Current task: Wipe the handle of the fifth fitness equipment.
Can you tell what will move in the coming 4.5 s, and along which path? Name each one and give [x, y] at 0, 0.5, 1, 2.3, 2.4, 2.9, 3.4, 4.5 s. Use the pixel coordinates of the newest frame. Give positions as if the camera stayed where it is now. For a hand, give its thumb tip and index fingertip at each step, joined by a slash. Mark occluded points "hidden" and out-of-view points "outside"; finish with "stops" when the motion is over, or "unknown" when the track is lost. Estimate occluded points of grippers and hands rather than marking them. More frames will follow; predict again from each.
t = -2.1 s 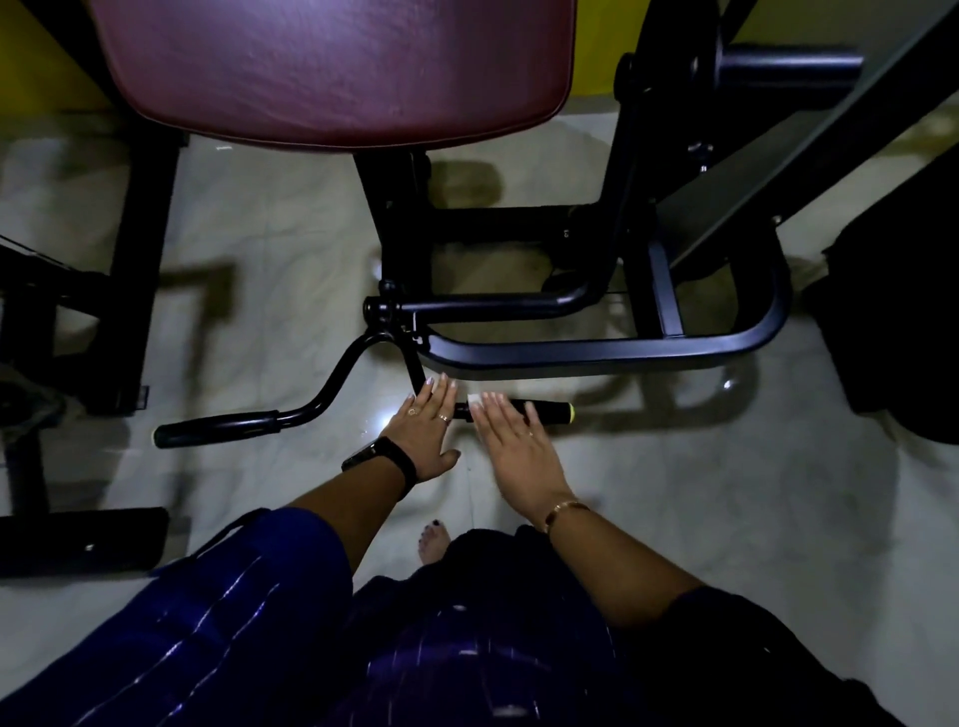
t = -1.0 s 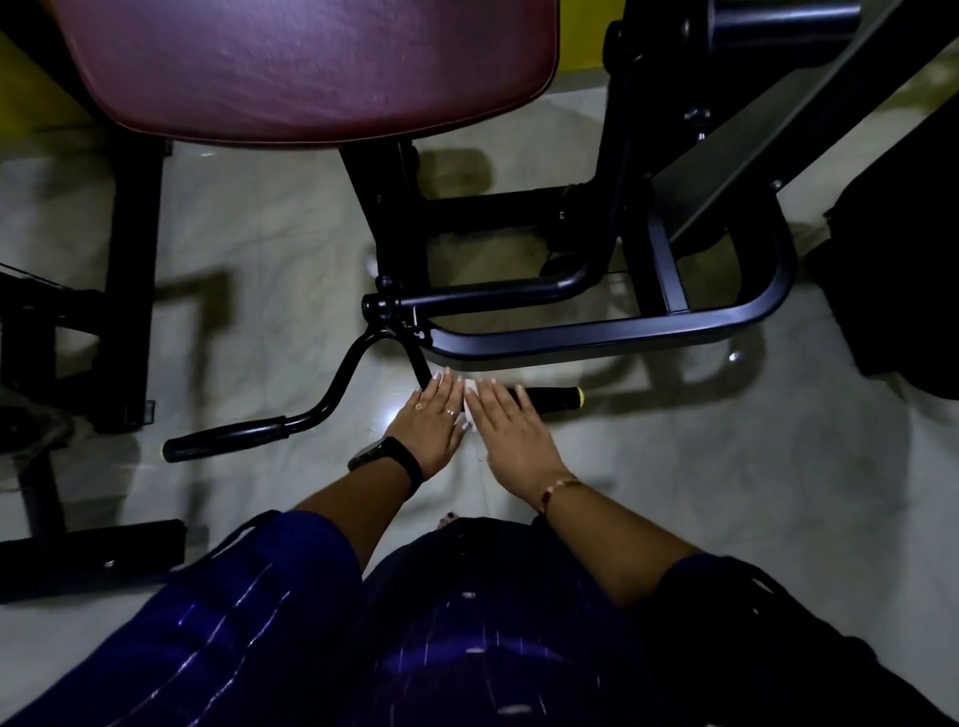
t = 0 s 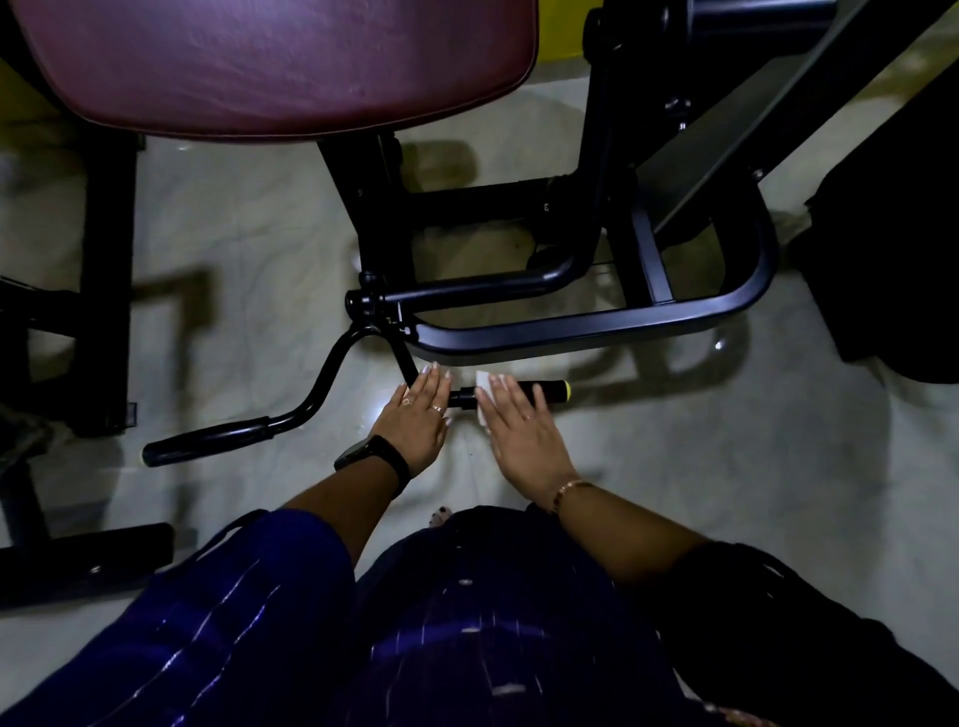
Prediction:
small white wipe: [484, 390] [532, 385] [476, 387] [553, 379] [558, 379] [541, 419] [516, 414] hidden
left hand: [448, 412]/[444, 368] [442, 411]/[445, 365] [446, 408]/[446, 368] [464, 402]/[463, 364] stops
right hand: [495, 432]/[488, 389] [534, 382]/[534, 389] [477, 383]/[483, 377] [553, 395]/[552, 370] [556, 389]/[554, 370] [543, 421]/[540, 403] [518, 425]/[523, 400] [568, 409]/[549, 369]

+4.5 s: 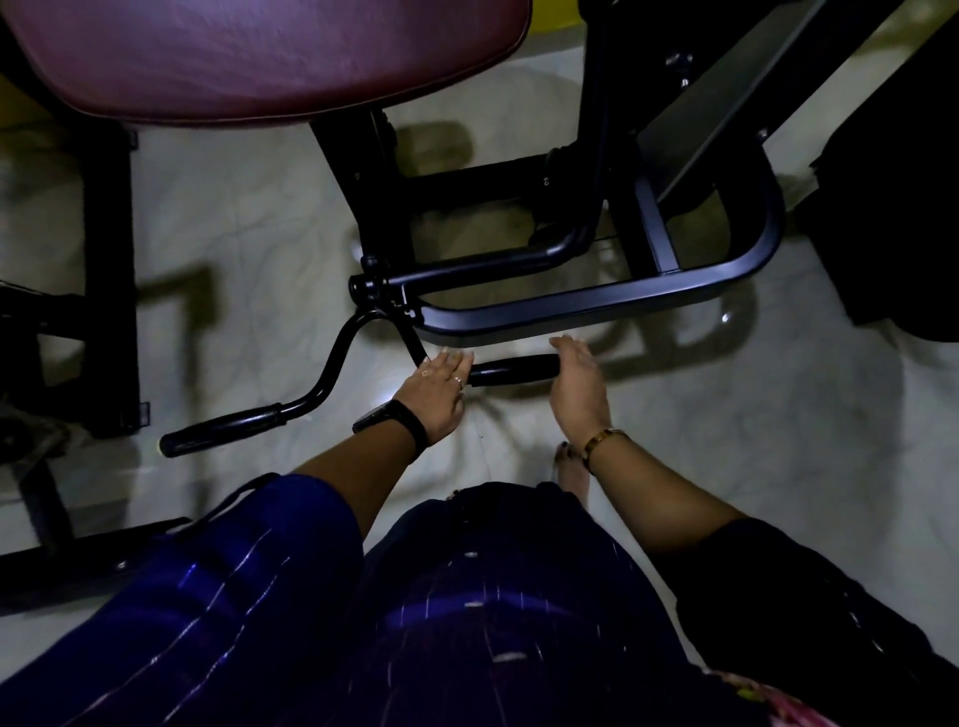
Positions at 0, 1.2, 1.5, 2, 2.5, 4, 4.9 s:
right hand: [578, 381]/[557, 342] [558, 416]/[519, 368] [504, 381]/[493, 343] [555, 401]/[534, 351] [548, 421]/[514, 357] [543, 374]/[531, 356] [492, 403]/[465, 355]

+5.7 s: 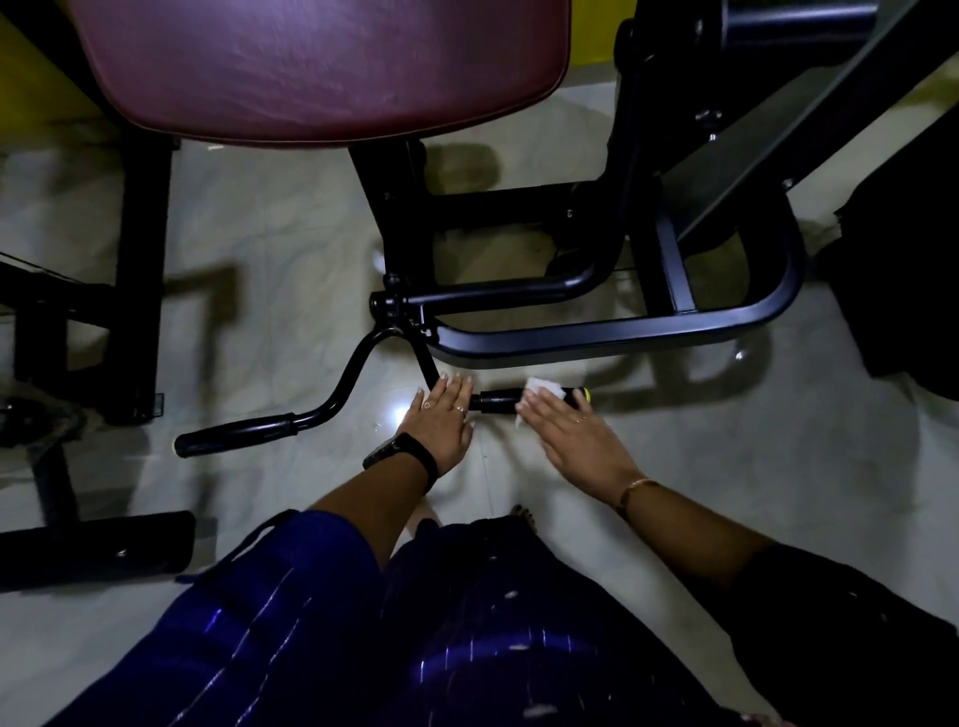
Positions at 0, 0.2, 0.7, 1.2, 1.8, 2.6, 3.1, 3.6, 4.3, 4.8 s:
small white wipe: [539, 391] [539, 392] [537, 394] [510, 395] [493, 397] [542, 397] [555, 389] [588, 399] stops
left hand: [469, 415]/[465, 374] [465, 420]/[465, 374] [467, 417]/[464, 373] [467, 420]/[464, 374] [468, 422]/[463, 372] [492, 404]/[487, 361] [505, 403]/[506, 365] [505, 402]/[506, 364] [503, 404]/[499, 366] [501, 409]/[496, 368]
right hand: [549, 445]/[526, 406] [541, 395]/[550, 377] [546, 425]/[534, 392] [540, 420]/[507, 395] [490, 401]/[492, 384] [535, 403]/[544, 390] [556, 392]/[557, 375] [584, 406]/[584, 391] [581, 419]/[570, 399] [579, 414]/[568, 404]

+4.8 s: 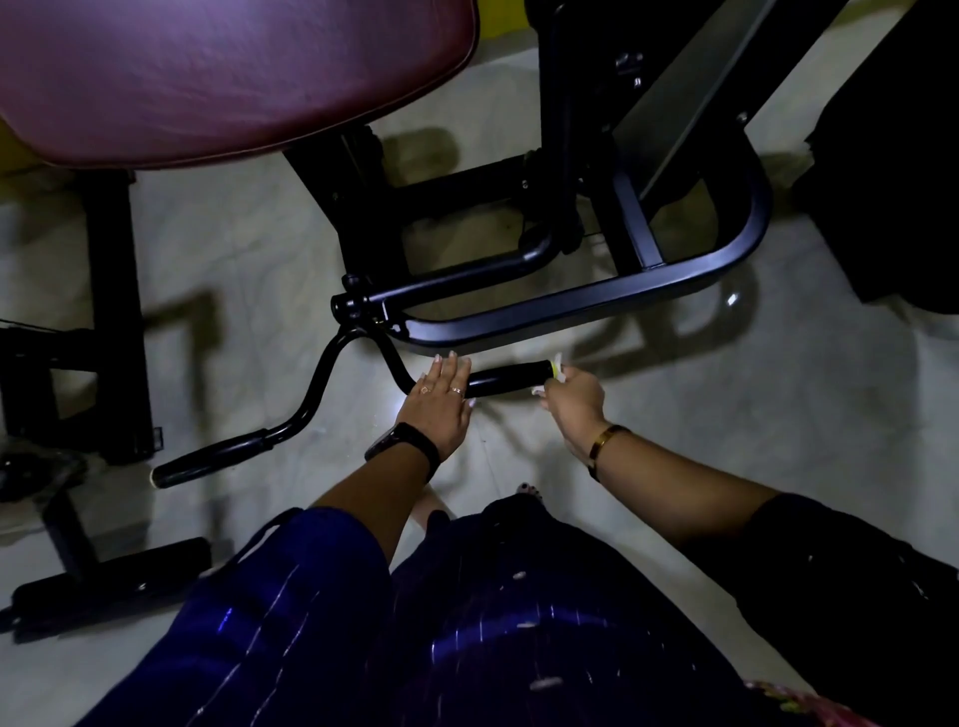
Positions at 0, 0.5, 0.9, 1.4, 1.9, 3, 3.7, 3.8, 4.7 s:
small white wipe: [556, 370] [557, 368] [561, 366] [474, 416] [534, 361] hidden [471, 382] [508, 370] [503, 372]
left hand: [470, 394]/[460, 353] [467, 397]/[458, 357] [465, 398]/[460, 357] [459, 402]/[460, 357] [456, 403]/[459, 359] [436, 408]/[431, 361] [444, 403]/[432, 360] stops
right hand: [548, 386]/[536, 378] [547, 383]/[542, 371] [546, 391]/[552, 373] [482, 419]/[476, 392] [526, 362]/[520, 361] [472, 417]/[446, 366] [508, 421]/[477, 368] [538, 424]/[511, 363] [513, 399]/[509, 342]

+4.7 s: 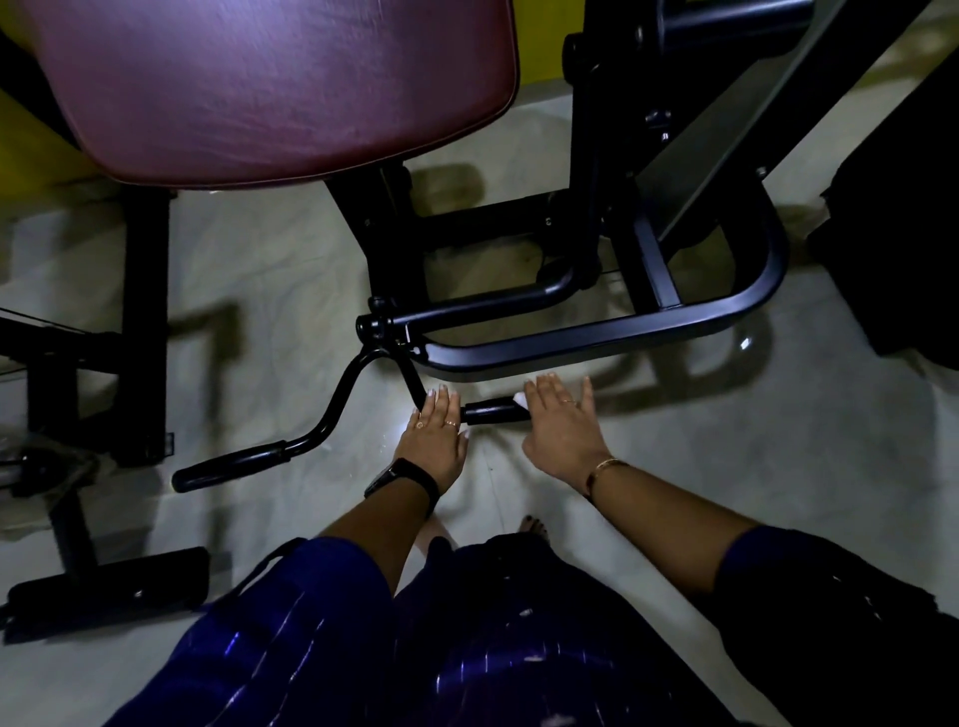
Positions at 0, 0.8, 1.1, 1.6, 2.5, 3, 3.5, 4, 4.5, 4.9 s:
small white wipe: [521, 400] [512, 409] hidden hidden hidden [468, 416] [483, 399] [528, 401] [514, 412] [475, 417]
right hand: [529, 428]/[528, 371] [510, 416]/[512, 394] [501, 391]/[513, 406] [503, 390]/[525, 406] [503, 392]/[517, 406] [510, 449]/[483, 413] [528, 432]/[481, 424] [574, 418]/[524, 419] [561, 426]/[517, 424] [511, 445]/[474, 429]

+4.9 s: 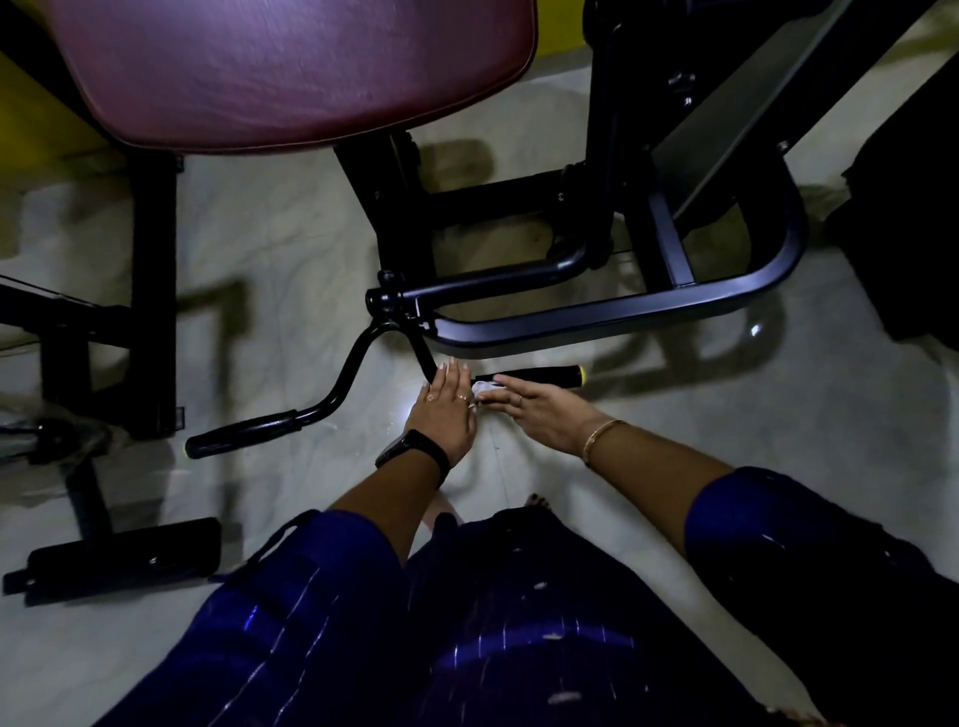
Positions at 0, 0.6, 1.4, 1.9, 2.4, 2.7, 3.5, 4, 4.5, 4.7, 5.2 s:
small white wipe: [485, 390] [496, 396] [486, 377] [528, 381] [580, 374] [572, 367] [579, 378] [584, 385] [583, 394] [589, 395] hidden
left hand: [470, 399]/[460, 358] [471, 403]/[460, 359] [469, 403]/[461, 359] [469, 404]/[464, 359] [496, 399]/[497, 354] [517, 399]/[522, 352] [520, 398]/[521, 354] [530, 417]/[551, 370] [536, 410]/[548, 363] stops
right hand: [521, 419]/[484, 402] [542, 415]/[507, 402] [530, 414]/[481, 379] [556, 408]/[534, 370] [574, 380]/[586, 370] [575, 382]/[578, 362] [554, 386]/[569, 352] [580, 396]/[578, 367] [586, 406]/[578, 379] [592, 406]/[582, 384] [571, 385]/[547, 352]

